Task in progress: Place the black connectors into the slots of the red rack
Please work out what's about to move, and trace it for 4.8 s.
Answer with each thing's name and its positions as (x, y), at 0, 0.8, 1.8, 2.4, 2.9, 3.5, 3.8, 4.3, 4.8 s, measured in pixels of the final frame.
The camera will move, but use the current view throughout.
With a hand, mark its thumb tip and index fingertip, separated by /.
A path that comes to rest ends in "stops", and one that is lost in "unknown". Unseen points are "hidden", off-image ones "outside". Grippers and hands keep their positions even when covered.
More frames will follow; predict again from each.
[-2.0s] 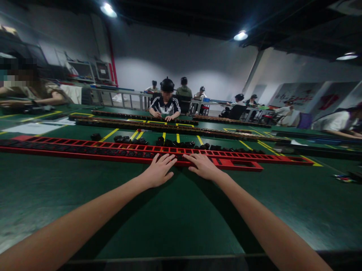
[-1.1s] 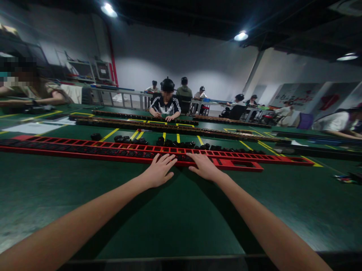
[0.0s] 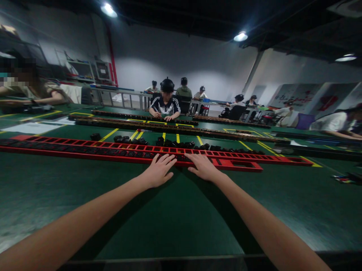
right hand: (189, 167)/(184, 155) (189, 166)/(187, 157) (188, 166)/(187, 156) (187, 166)/(182, 156) (204, 168)/(201, 153) (191, 165)/(188, 155) (191, 165)/(187, 151) (190, 167)/(184, 155) (186, 169)/(179, 156)

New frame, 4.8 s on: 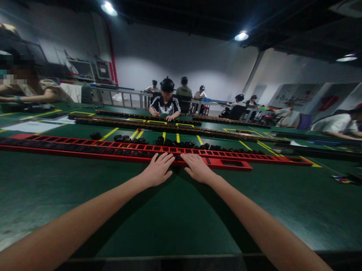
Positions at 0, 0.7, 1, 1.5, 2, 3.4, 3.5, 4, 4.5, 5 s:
right hand: (185, 168)/(179, 155) (183, 169)/(179, 157) (186, 167)/(182, 156) (184, 168)/(180, 154) (186, 167)/(181, 155) (193, 164)/(186, 153) (193, 165)/(188, 152) (193, 165)/(186, 154) (194, 165)/(191, 150) (194, 165)/(187, 153)

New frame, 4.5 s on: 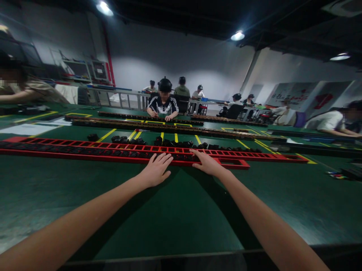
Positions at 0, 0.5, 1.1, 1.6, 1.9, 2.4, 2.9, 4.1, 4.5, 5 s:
right hand: (193, 165)/(189, 150) (193, 164)/(185, 153) (197, 166)/(194, 152) (197, 166)/(195, 158) (196, 166)/(191, 155) (196, 166)/(194, 157) (195, 166)/(197, 159) (195, 166)/(198, 161) (194, 166)/(193, 156) (194, 166)/(192, 155)

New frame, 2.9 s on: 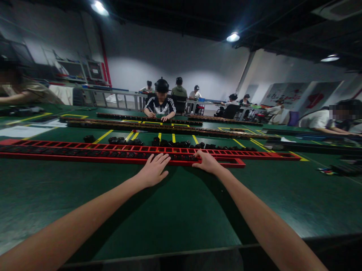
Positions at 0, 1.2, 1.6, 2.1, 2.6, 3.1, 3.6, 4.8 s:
long red slotted rack with wide end opening: (122, 157) (122, 157) (122, 157) (122, 157) (122, 157) (132, 157) (135, 158) (135, 161)
long red ladder-like rack: (161, 149) (161, 149) (161, 149) (161, 149) (161, 149) (161, 149) (161, 149) (167, 144)
right hand: (193, 166)/(195, 159) (192, 165)/(196, 161) (192, 165)/(191, 156) (191, 165)/(190, 155) (188, 166)/(186, 153) (206, 164)/(203, 152) (213, 162)/(212, 156) (224, 149)/(234, 155)

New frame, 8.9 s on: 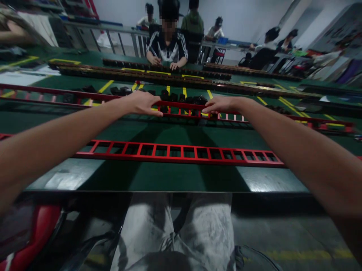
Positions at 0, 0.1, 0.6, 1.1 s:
long red slotted rack with wide end opening: (173, 110) (172, 108) (174, 122) (169, 123)
left hand: (162, 113)/(157, 105) (160, 107)/(158, 103) (155, 122)/(151, 124) (121, 121)/(124, 113)
right hand: (202, 112)/(207, 114) (202, 106)/(206, 111) (208, 128)/(208, 129) (209, 130)/(209, 130)

